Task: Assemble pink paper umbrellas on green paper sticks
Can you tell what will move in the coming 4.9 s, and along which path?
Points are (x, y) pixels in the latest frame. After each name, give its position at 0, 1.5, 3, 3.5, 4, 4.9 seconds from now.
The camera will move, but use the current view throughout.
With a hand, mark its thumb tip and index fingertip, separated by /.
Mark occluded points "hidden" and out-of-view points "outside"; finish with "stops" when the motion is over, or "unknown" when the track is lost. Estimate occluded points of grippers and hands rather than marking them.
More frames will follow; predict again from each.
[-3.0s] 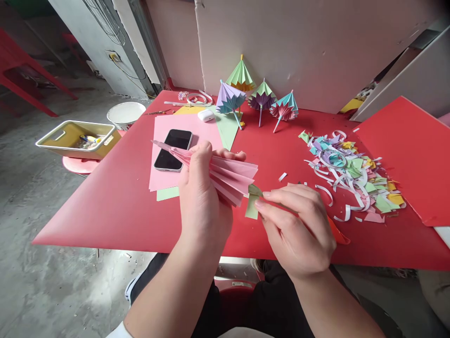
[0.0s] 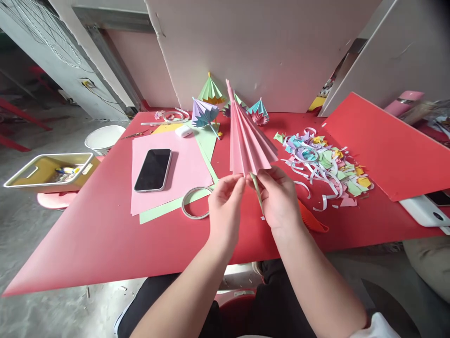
pink paper umbrella with green stick: (247, 146) (238, 147) (252, 143) (254, 145) (247, 143) (252, 140)
short green paper strip: (252, 177) (238, 175) (244, 173) (245, 176) (242, 174) (245, 169)
right hand: (258, 171)/(260, 171) (241, 175)/(246, 170) (251, 171)/(246, 172) (252, 171)/(249, 175) (248, 171)/(246, 172) (252, 170)/(247, 168)

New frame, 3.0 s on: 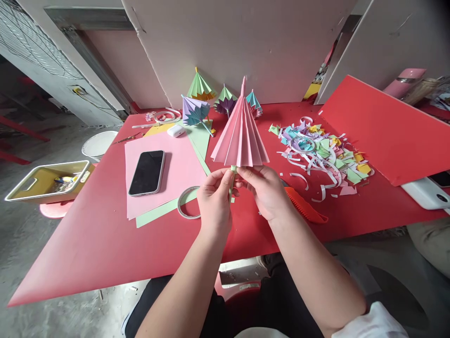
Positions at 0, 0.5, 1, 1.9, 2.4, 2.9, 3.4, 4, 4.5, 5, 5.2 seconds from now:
pink paper umbrella with green stick: (240, 138) (242, 139) (234, 138) (239, 134) (228, 141) (227, 138) (227, 138) (234, 136) (223, 140) (222, 139) (220, 142)
left hand: (233, 171)/(233, 171) (235, 172)/(234, 171) (229, 171)/(231, 172) (234, 170)/(234, 167) (234, 173)/(236, 169) (232, 172)/(233, 171) (233, 172)/(233, 170) (236, 173)/(238, 169) (237, 174)/(243, 178) (233, 173)/(233, 171) (232, 174)/(232, 172)

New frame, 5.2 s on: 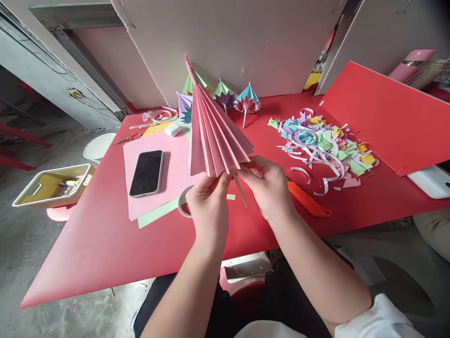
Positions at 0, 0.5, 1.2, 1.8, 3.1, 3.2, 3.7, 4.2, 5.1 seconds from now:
pink paper umbrella with green stick: (216, 139) (219, 134) (226, 130) (223, 129) (236, 130) (236, 130) (248, 132) (248, 129) (253, 128)
short green paper strip: hidden hidden (235, 166) (233, 169) (234, 161) (234, 161) (241, 161) (244, 156) hidden
left hand: (230, 171)/(230, 169) (233, 172)/(230, 167) (236, 170)/(231, 169) (233, 173)/(232, 166) (234, 169)/(231, 167) (235, 168)/(233, 169) (240, 172)/(239, 168) (244, 170)/(250, 178) (250, 173)/(259, 179)
right hand: (237, 164)/(234, 166) (237, 164)/(235, 164) (241, 162)/(237, 165) (237, 162)/(237, 164) (239, 163)/(236, 162) (240, 163)/(237, 163) (243, 162)/(237, 162) (250, 158)/(238, 160) (253, 154)/(247, 157)

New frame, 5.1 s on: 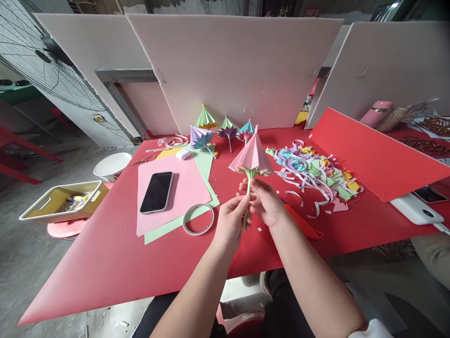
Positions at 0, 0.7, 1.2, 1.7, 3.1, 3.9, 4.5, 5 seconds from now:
pink paper umbrella with green stick: (252, 160) (264, 160) (261, 160) (252, 163) (178, 209) (179, 207) (185, 206) (184, 206)
left hand: (249, 195)/(256, 200) (260, 200)/(267, 208) (260, 200)/(266, 208) (252, 197)/(257, 200) (163, 193)/(167, 193) (164, 188)/(168, 190) (170, 186)/(173, 190) (169, 186)/(172, 189)
right hand: (252, 179)/(247, 182) (263, 171)/(259, 174) (264, 170)/(253, 174) (251, 179)/(246, 182) (261, 231)/(256, 227) (262, 230)/(264, 232) (263, 231)/(263, 228) (263, 226)/(262, 231)

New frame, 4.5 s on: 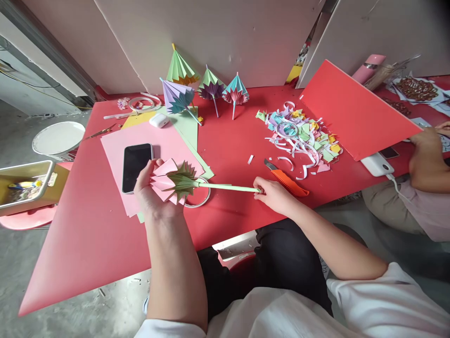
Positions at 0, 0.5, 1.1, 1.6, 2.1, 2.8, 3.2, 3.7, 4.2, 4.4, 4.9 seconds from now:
pink paper umbrella with green stick: (178, 181) (177, 182) (176, 183) (171, 184) (168, 185) (165, 185) (167, 185) (165, 187) (164, 186) (165, 187) (173, 184)
left hand: (155, 161)/(160, 165) (154, 161)/(158, 165) (152, 162)/(155, 165) (147, 164)/(146, 166) (142, 163)/(146, 166) (139, 165)/(139, 169) (139, 164)/(142, 168) (138, 164)/(139, 168) (139, 165)/(140, 168) (141, 165)/(141, 167) (148, 164)/(146, 163)
right hand: (258, 196)/(259, 193) (257, 192)/(256, 196) (261, 176)/(261, 179) (250, 159)/(253, 161) (253, 154)/(256, 156) (225, 187)/(229, 187) (224, 187)/(224, 181) (215, 182)/(216, 176) (221, 173)/(220, 173) (250, 147)/(253, 152) (291, 128)/(294, 137)

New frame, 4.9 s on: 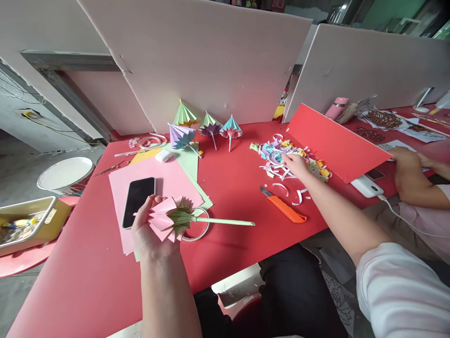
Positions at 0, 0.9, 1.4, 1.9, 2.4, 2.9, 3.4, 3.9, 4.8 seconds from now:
left hand: (155, 200)/(153, 200) (155, 199)/(153, 199) (155, 198)/(154, 199) (155, 199)/(154, 199) (155, 199)/(154, 200) (156, 198)/(155, 199) (158, 197)/(158, 200) (155, 199)/(157, 202) (164, 198)/(164, 205)
right hand: (281, 158)/(286, 165) (280, 163)/(281, 165) (279, 162)/(284, 165) (285, 160)/(282, 160) (287, 159)/(288, 160) (287, 160)/(284, 160) (267, 186)/(268, 188) (266, 184)/(266, 186) (221, 228)/(217, 221)

